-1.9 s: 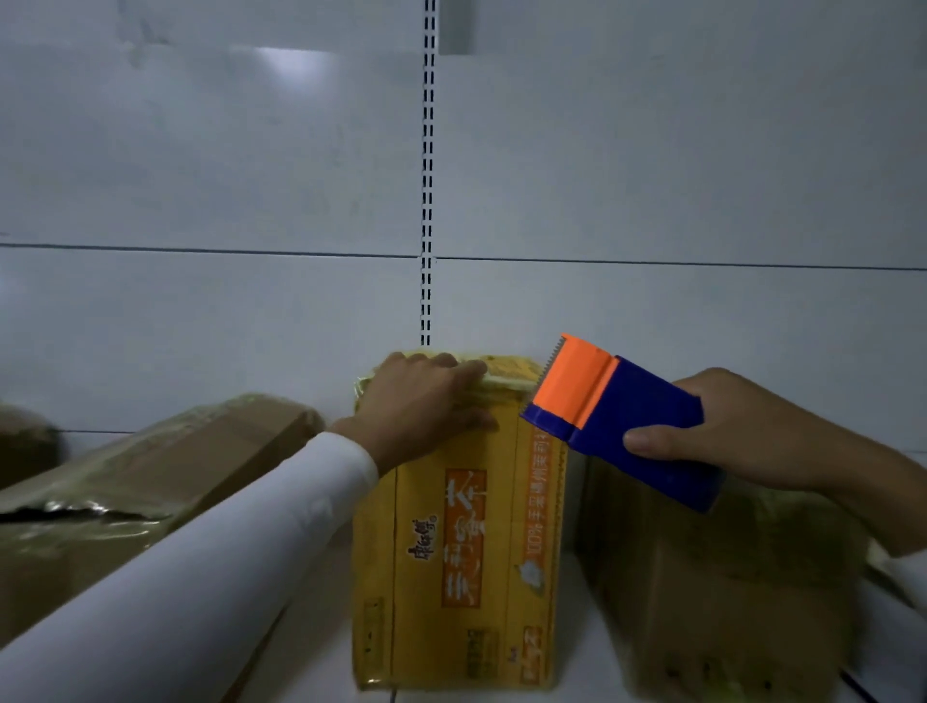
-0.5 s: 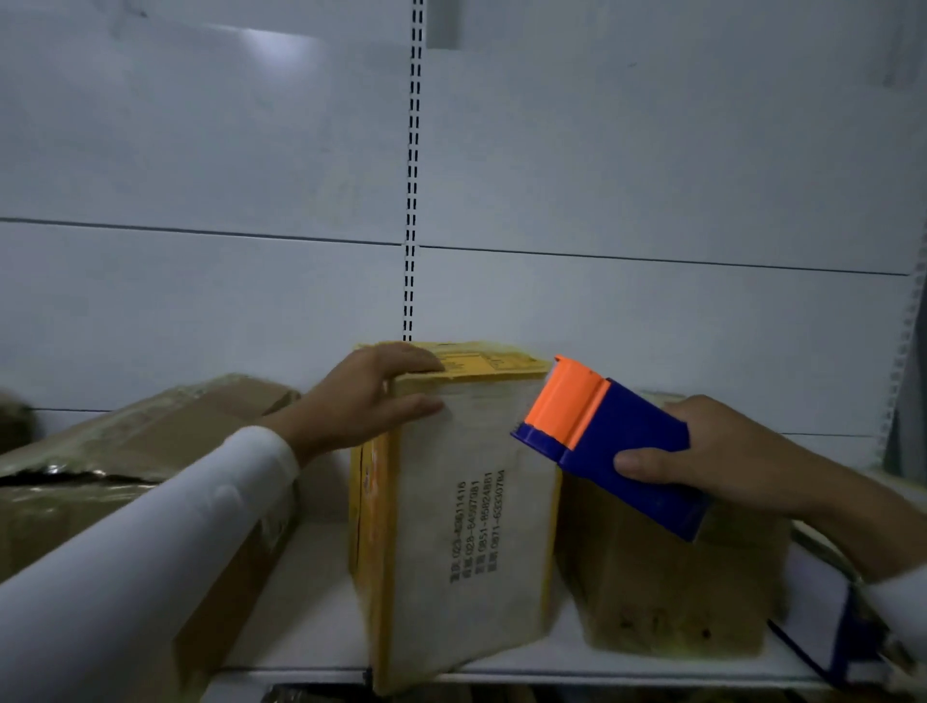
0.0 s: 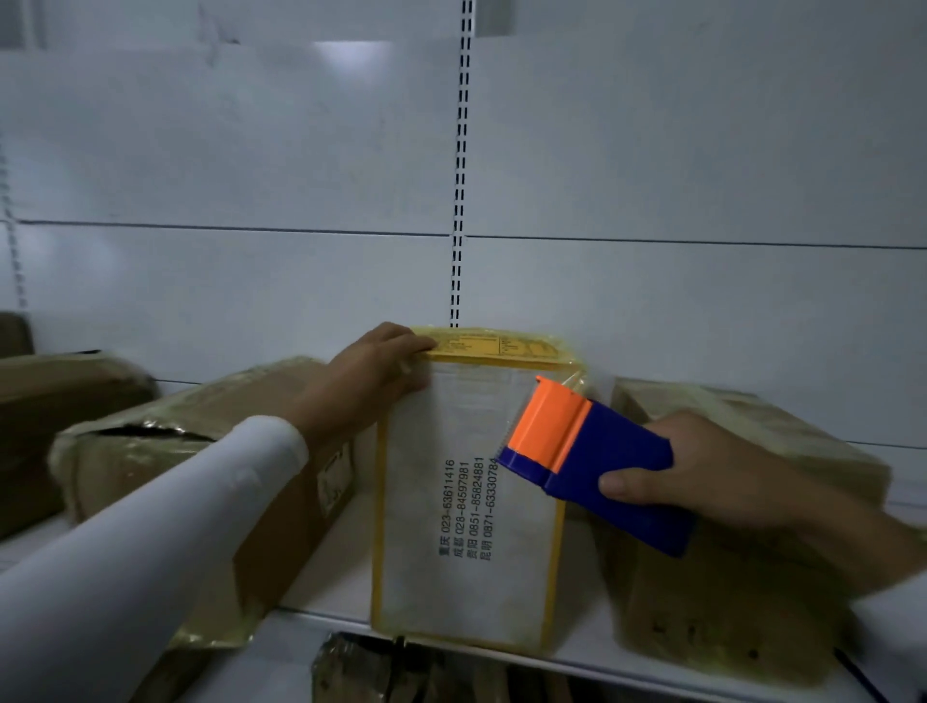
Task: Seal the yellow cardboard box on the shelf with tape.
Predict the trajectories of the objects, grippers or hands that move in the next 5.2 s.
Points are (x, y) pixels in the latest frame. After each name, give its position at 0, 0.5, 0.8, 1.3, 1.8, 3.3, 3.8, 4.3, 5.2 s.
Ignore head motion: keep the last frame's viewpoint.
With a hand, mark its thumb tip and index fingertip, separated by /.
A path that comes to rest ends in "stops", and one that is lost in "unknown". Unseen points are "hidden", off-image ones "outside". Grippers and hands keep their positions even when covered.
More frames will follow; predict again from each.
blue and orange tape dispenser: (600, 461) (540, 581) (521, 606) (522, 596) (630, 526) (624, 309) (626, 324) (625, 323) (580, 317)
yellow cardboard box: (475, 490) (491, 462) (491, 462) (491, 462) (491, 462) (491, 462) (491, 462) (491, 462) (413, 452)
left hand: (424, 376)/(432, 340) (438, 547)/(457, 507) (427, 569)/(452, 571) (433, 527)/(447, 543) (449, 476)/(447, 491) (393, 309)/(389, 329) (405, 328)/(359, 295) (401, 324)/(409, 335) (452, 323)/(457, 324)
right hand: (604, 472)/(605, 483) (537, 609)/(561, 595) (516, 639)/(537, 611) (514, 613)/(540, 604) (640, 550)/(652, 541) (613, 309)/(632, 324) (612, 326)/(628, 340) (617, 327)/(632, 343) (575, 315)/(576, 335)

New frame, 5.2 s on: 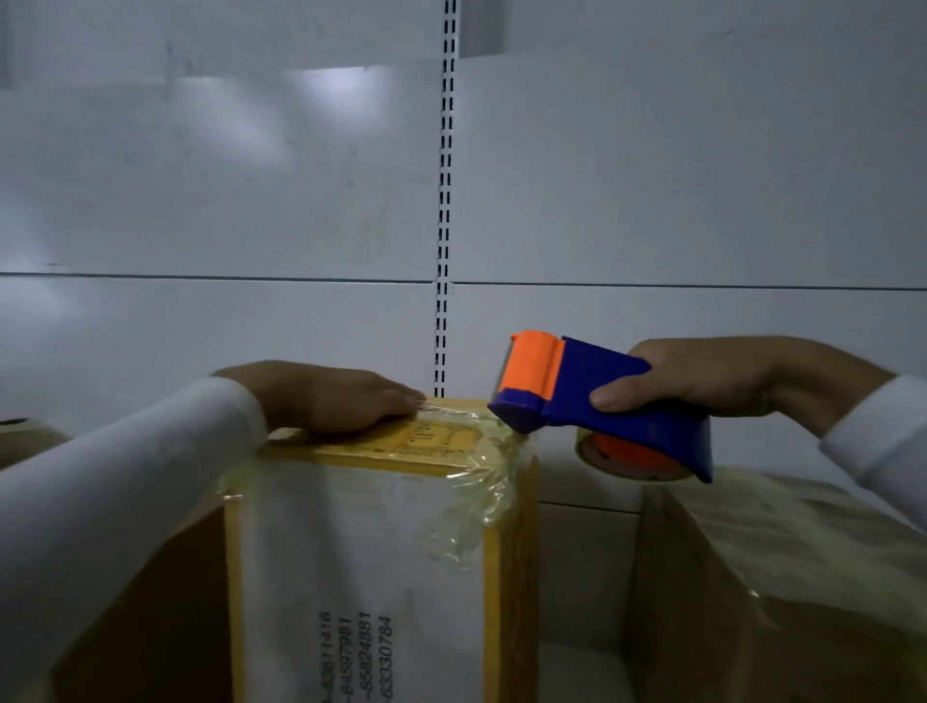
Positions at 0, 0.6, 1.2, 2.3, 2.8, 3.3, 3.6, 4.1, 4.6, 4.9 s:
blue and orange tape dispenser: (601, 399) (677, 446) (743, 506) (721, 530) (780, 499) (818, 536) (836, 563) (776, 588) (690, 596) (615, 640)
yellow cardboard box: (380, 565) (395, 572) (408, 568) (416, 569) (418, 593) (446, 647) (458, 645) (473, 642) (455, 647) (470, 650)
left hand: (423, 400)/(434, 397) (480, 414)/(483, 416) (538, 429)/(564, 429) (573, 454)/(557, 453) (571, 454)/(551, 468) (535, 484)/(544, 442) (485, 476)/(524, 439) (537, 443)/(491, 441) (492, 496)/(496, 410) (447, 568)/(480, 510)
right hand: (595, 400)/(596, 421) (671, 438)/(688, 474) (706, 506)/(758, 534) (659, 525)/(744, 526) (727, 490)/(821, 513) (777, 535)/(855, 556) (834, 584)/(854, 585) (747, 596)/(834, 617) (678, 616)/(724, 616) (614, 673)/(651, 652)

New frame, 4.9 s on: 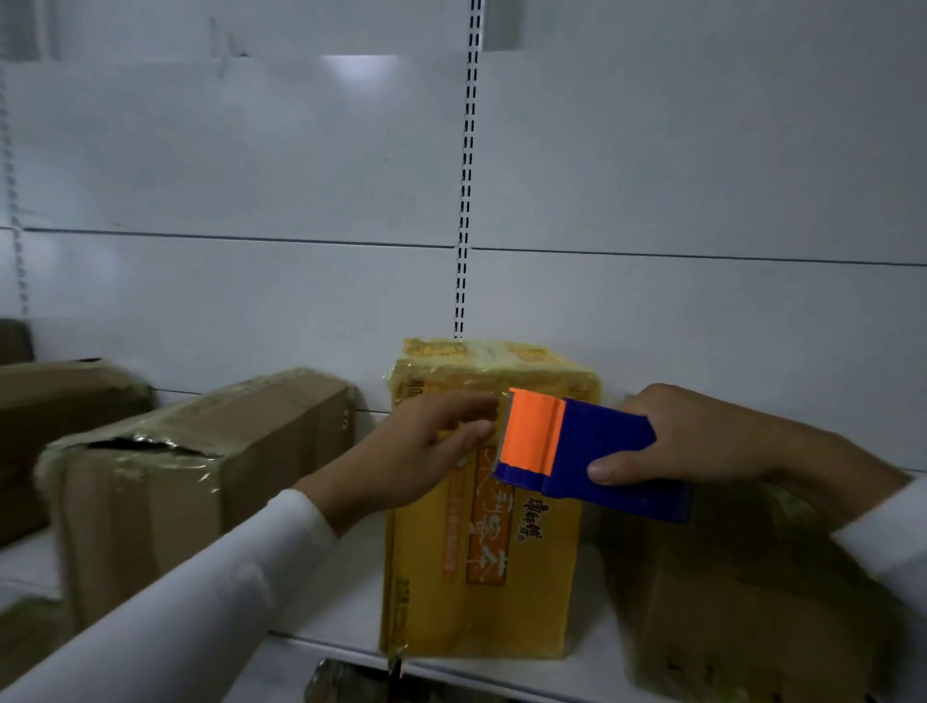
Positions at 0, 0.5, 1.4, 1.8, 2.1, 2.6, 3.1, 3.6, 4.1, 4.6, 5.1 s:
blue and orange tape dispenser: (588, 454) (562, 466) (623, 396) (619, 365) (613, 376) (607, 383) (626, 371) (685, 373) (707, 392) (727, 388) (698, 384)
yellow cardboard box: (487, 502) (487, 502) (487, 502) (487, 502) (487, 502) (487, 502) (511, 471) (501, 471) (522, 469) (510, 471) (512, 483)
left hand: (489, 423)/(506, 396) (472, 433)/(471, 453) (375, 361)/(366, 384) (382, 358)/(372, 382) (364, 372)/(347, 378) (421, 380)/(427, 351) (498, 367)/(483, 355) (469, 364)/(461, 357) (589, 382)/(569, 334) (583, 379)/(572, 361) (595, 379)/(574, 366)
right hand: (586, 462)/(608, 465) (557, 478)/(581, 476) (628, 394)/(641, 411) (603, 364)/(638, 379) (603, 377)/(633, 389) (600, 386)/(626, 395) (609, 372)/(643, 385) (682, 374)/(691, 389) (703, 393)/(714, 411) (723, 391)/(734, 408) (674, 396)/(727, 371)

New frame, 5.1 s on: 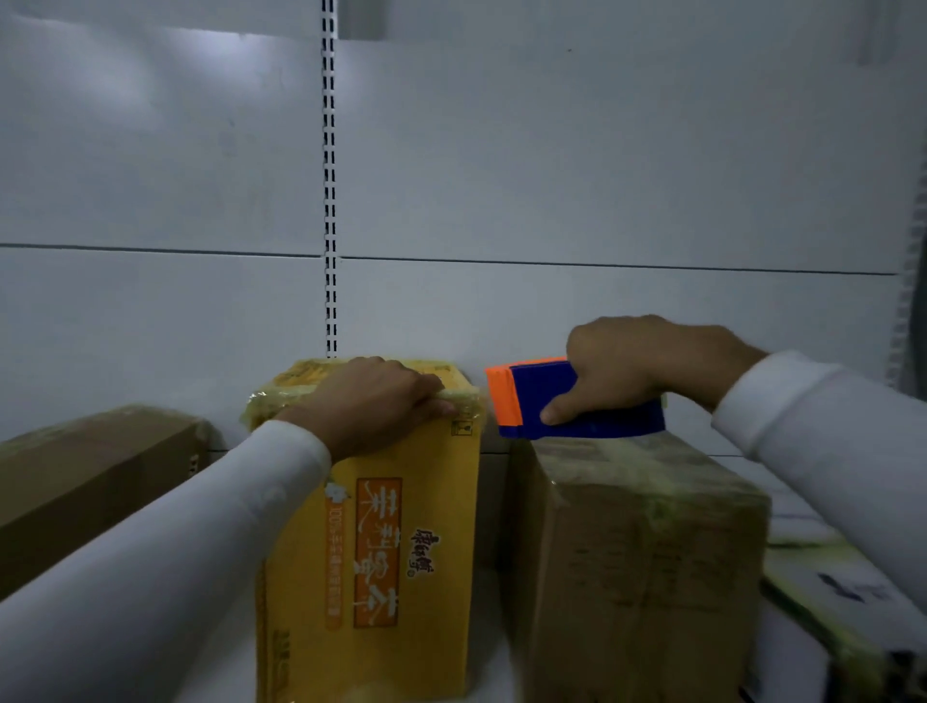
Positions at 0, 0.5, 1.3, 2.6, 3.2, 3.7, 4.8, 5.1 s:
blue and orange tape dispenser: (568, 399) (575, 386) (544, 415) (543, 466) (428, 541) (394, 581) (436, 586) (434, 571)
yellow cardboard box: (371, 533) (369, 532) (314, 553) (382, 553) (403, 529) stops
left hand: (459, 403)/(445, 387) (517, 393)/(456, 394) (229, 403)/(250, 372) (268, 434)/(294, 391) (284, 516)/(309, 477) (269, 575)/(276, 572) (216, 550)/(224, 576) (236, 562)/(259, 554)
right hand: (545, 414)/(595, 383) (543, 396)/(606, 386) (538, 426)/(570, 429) (533, 481)/(574, 482) (421, 567)/(455, 541) (390, 609)/(416, 581) (433, 615)/(447, 596) (431, 593)/(448, 573)

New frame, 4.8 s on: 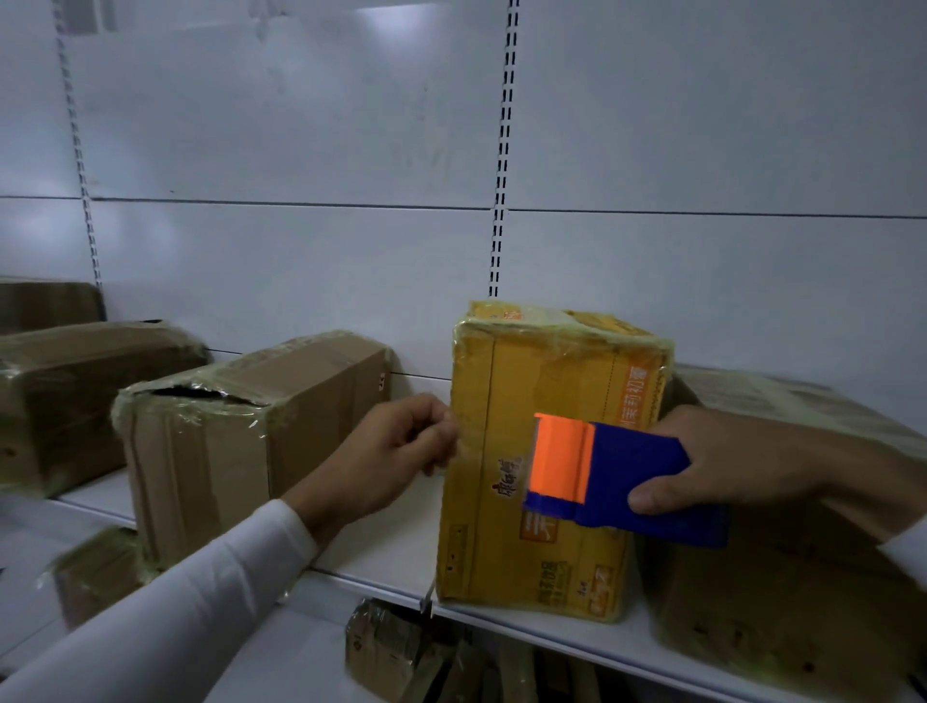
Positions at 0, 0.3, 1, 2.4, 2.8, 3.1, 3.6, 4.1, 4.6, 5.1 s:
blue and orange tape dispenser: (620, 477) (616, 467) (611, 470) (699, 346) (683, 344) (681, 346) (680, 348) (689, 343) (750, 349) (722, 354)
yellow cardboard box: (550, 461) (550, 461) (550, 461) (550, 461) (550, 461) (550, 461) (550, 461) (544, 440) (544, 438) (527, 430)
left hand: (447, 425)/(453, 443) (460, 435)/(473, 434) (501, 432)/(506, 455) (451, 312)/(437, 328) (461, 316)/(460, 318) (463, 314)/(451, 319) (463, 322)/(487, 332) (569, 334)/(573, 302) (580, 337)/(563, 325) (621, 353)/(615, 329)
right hand: (622, 493)/(625, 489) (619, 479)/(624, 474) (610, 483)/(616, 477) (692, 347)/(723, 365) (675, 346)/(706, 360) (673, 348)/(704, 362) (662, 351)/(699, 366) (674, 344)/(705, 361) (746, 346)/(757, 367) (717, 352)/(732, 370)

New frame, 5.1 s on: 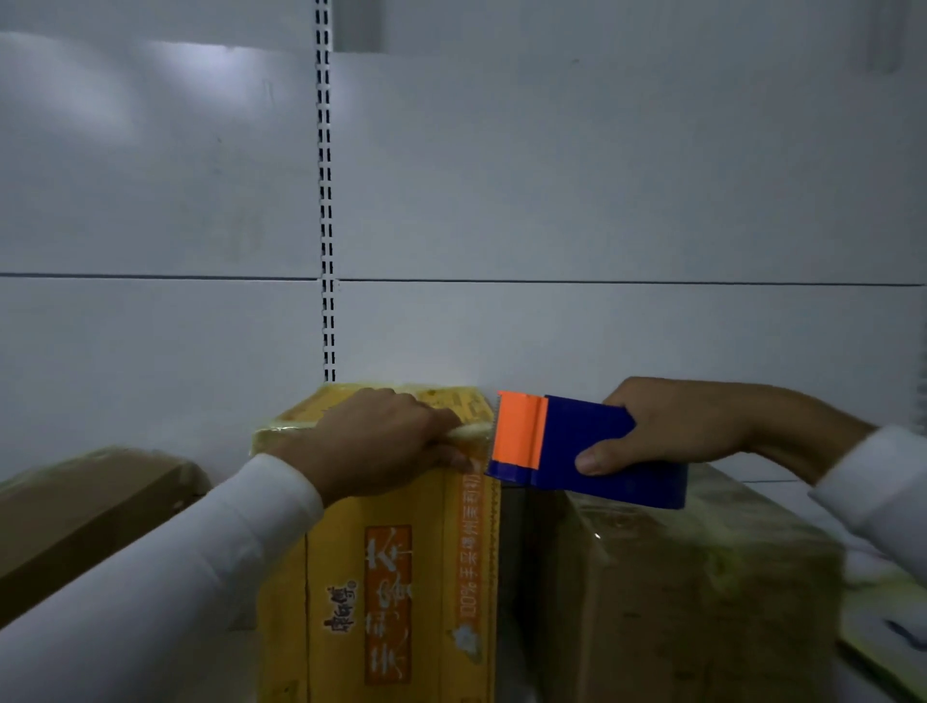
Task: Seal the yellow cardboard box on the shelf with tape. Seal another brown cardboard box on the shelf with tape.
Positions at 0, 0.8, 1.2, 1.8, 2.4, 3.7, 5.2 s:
blue and orange tape dispenser: (582, 448) (661, 454) (640, 443) (632, 438) (606, 438) (34, 624) outside
yellow cardboard box: (380, 558) (385, 567) (389, 563) (390, 558) (397, 579) (443, 556) (443, 556)
brown cardboard box with shipping label: (87, 529) (87, 529) (87, 529) (87, 529) (87, 529) outside outside
left hand: (473, 459)/(468, 420) (494, 463)/(510, 400) (521, 449)/(495, 431) (534, 420)/(489, 444) (498, 476)/(463, 412) outside outside
right hand: (577, 452)/(595, 462) (640, 459)/(676, 473) (603, 452)/(651, 421) (606, 449)/(659, 443) (588, 447)/(638, 451) outside/(130, 638) outside

